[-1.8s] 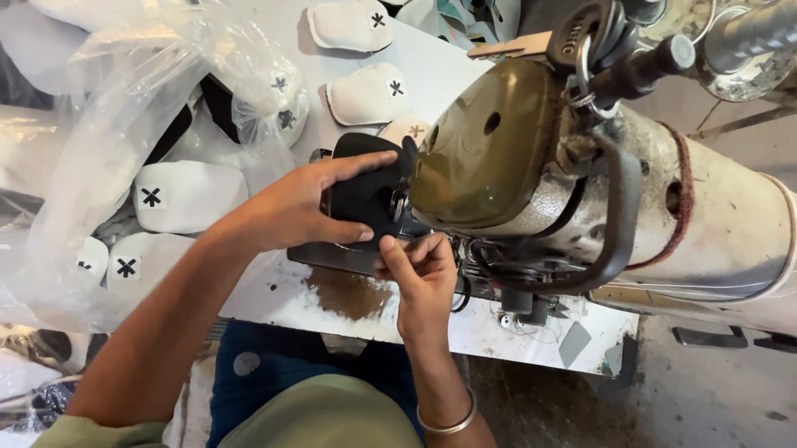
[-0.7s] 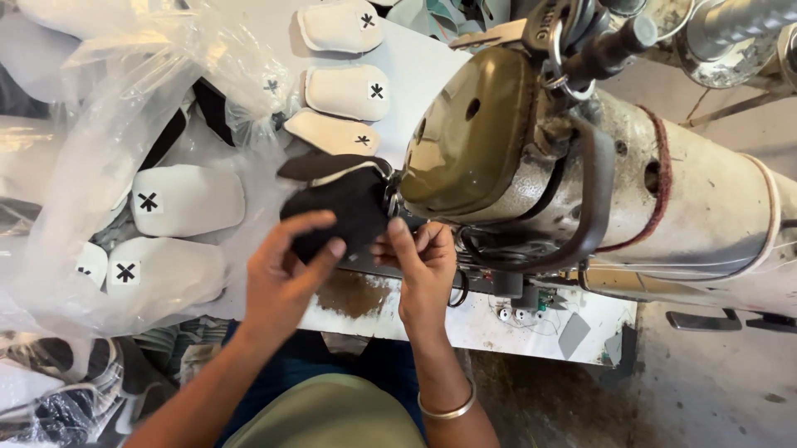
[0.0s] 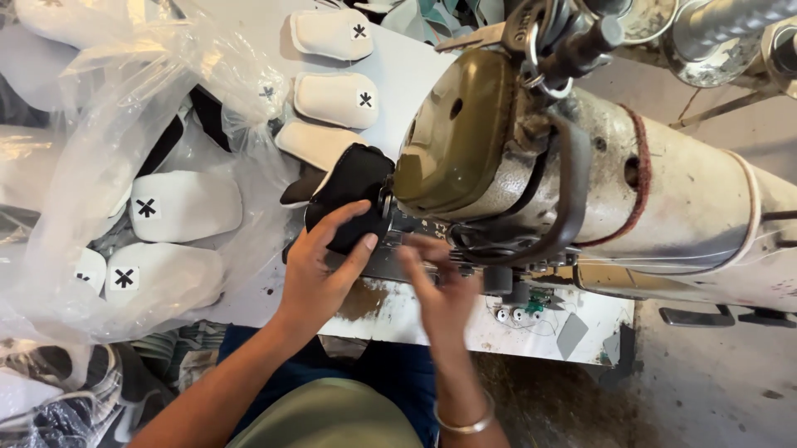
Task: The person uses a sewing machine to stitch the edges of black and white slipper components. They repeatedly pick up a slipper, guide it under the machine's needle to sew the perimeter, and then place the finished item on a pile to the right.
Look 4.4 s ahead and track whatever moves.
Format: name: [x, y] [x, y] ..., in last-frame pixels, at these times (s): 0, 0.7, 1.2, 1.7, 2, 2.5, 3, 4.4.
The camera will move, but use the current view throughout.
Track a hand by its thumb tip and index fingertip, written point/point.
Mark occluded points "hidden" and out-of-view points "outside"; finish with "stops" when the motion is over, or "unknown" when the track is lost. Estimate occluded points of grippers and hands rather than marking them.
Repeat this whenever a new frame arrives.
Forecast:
black and white slipper piece: [186, 205] [176, 214] [303, 363] [325, 336] [328, 336] [337, 337] [354, 275] [353, 189]
left hand: [370, 241]/[363, 204] [184, 224]/[123, 193] [254, 374]/[259, 373] [313, 351]/[324, 315] [296, 353]/[309, 316] [352, 372]/[362, 336] [385, 316]/[369, 258] [360, 236]/[376, 175]
right hand: [407, 253]/[426, 255] [622, 305]/[658, 315] [380, 337]/[361, 301] [361, 351]/[367, 317] [368, 354]/[377, 348] [377, 353]/[381, 322] [393, 253]/[405, 257] [387, 241]/[417, 252]

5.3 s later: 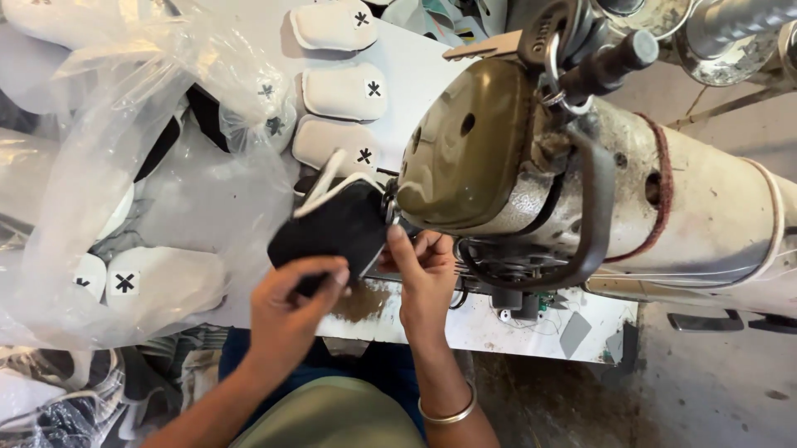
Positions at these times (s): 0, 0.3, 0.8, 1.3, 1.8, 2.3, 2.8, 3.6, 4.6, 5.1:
black and white slipper piece: [330, 234] [339, 227] [354, 195] [387, 175] [373, 155] stops
black and white slipper piece: [166, 283] [166, 283] [166, 283] [166, 283] [151, 290] [297, 332] [305, 327] [315, 330] [346, 305] [359, 244]
left hand: [340, 276]/[340, 262] [362, 276]/[364, 259] [379, 246]/[374, 210] [364, 229]/[372, 191] [147, 292]/[101, 254] [221, 369]/[236, 367] [251, 329]/[260, 304] [311, 362]/[318, 343] [370, 350]/[363, 298] [381, 279]/[373, 217]
right hand: [397, 232]/[419, 251] [391, 240]/[417, 249] [402, 240]/[423, 248] [626, 321]/[645, 336] [506, 302]/[525, 308] [348, 347]/[335, 318] [345, 353]/[351, 339] [342, 375]/[362, 336] [390, 284]/[407, 281] [402, 229]/[431, 245]

